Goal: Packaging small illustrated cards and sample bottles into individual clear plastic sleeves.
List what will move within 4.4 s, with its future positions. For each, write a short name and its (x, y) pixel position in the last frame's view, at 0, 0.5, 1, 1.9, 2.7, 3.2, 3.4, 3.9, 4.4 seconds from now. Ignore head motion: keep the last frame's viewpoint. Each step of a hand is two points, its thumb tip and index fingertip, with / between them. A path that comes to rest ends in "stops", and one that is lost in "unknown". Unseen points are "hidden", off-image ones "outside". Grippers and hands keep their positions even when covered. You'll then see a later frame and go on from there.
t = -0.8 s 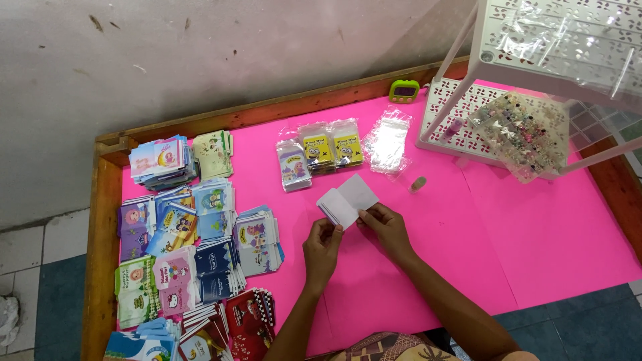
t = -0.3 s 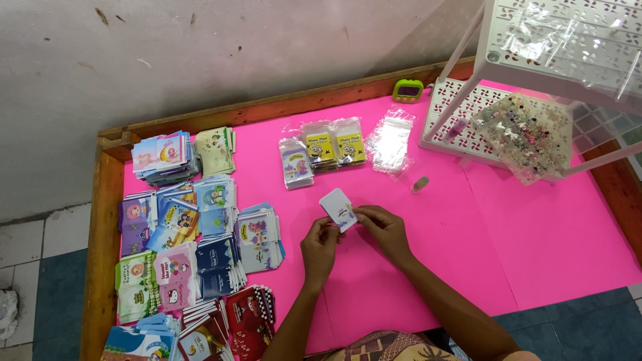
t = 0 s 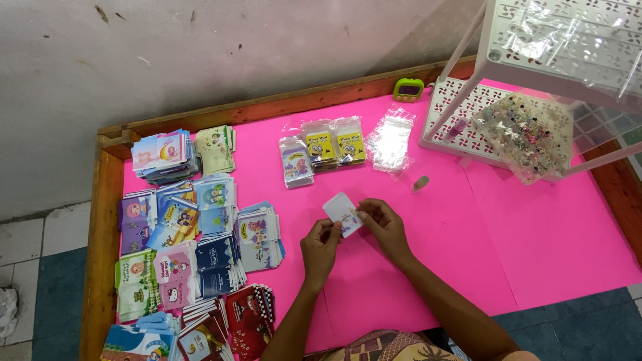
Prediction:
small lavender illustrated folded card: (343, 215) (352, 245) (353, 251) (336, 234) (349, 232) (351, 250) (342, 244) (340, 238) (340, 208)
left hand: (339, 223)/(340, 227) (347, 225)/(345, 224) (343, 228)/(346, 233) (321, 216)/(324, 218) (346, 228)/(339, 216) (343, 226)/(343, 231) (332, 223)/(334, 228) (328, 217)/(331, 224) (340, 224)/(336, 220)
right hand: (361, 216)/(360, 203) (351, 233)/(348, 232) (352, 234)/(352, 241) (343, 241)/(344, 228) (357, 223)/(351, 222) (352, 236)/(352, 242) (356, 235)/(355, 240) (356, 231)/(354, 234) (357, 218)/(357, 217)

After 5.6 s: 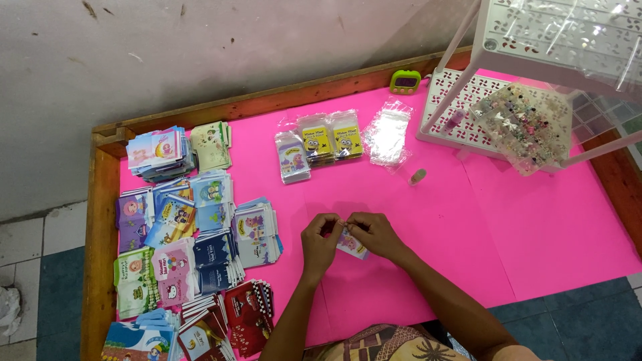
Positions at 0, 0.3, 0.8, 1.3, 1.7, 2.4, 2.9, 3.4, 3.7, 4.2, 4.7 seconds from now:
small lavender illustrated folded card: (351, 243) (339, 234) (348, 223) (351, 228) (351, 228) (351, 228) (349, 227) (349, 216) (345, 222) stops
clear plastic sleeve: hidden hidden hidden (387, 136) (353, 182) (320, 212) (307, 206) (312, 207) (310, 210) (317, 212) (325, 213)
left hand: (340, 222)/(341, 223) (324, 217)/(326, 218) (333, 221)/(326, 210) (339, 221)/(334, 211) (329, 213)/(321, 201) (306, 213)/(301, 203) (307, 212)/(302, 204) (314, 215)/(310, 206) (317, 213)/(313, 204) (320, 216)/(316, 205) (333, 221)/(320, 205)
right hand: (352, 228)/(349, 232) (357, 225)/(357, 231) (366, 189)/(366, 185) (359, 175)/(376, 159) (351, 207)/(352, 184) (349, 233)/(346, 212) (355, 230)/(349, 212) (350, 215)/(354, 205) (347, 222)/(351, 211) stops

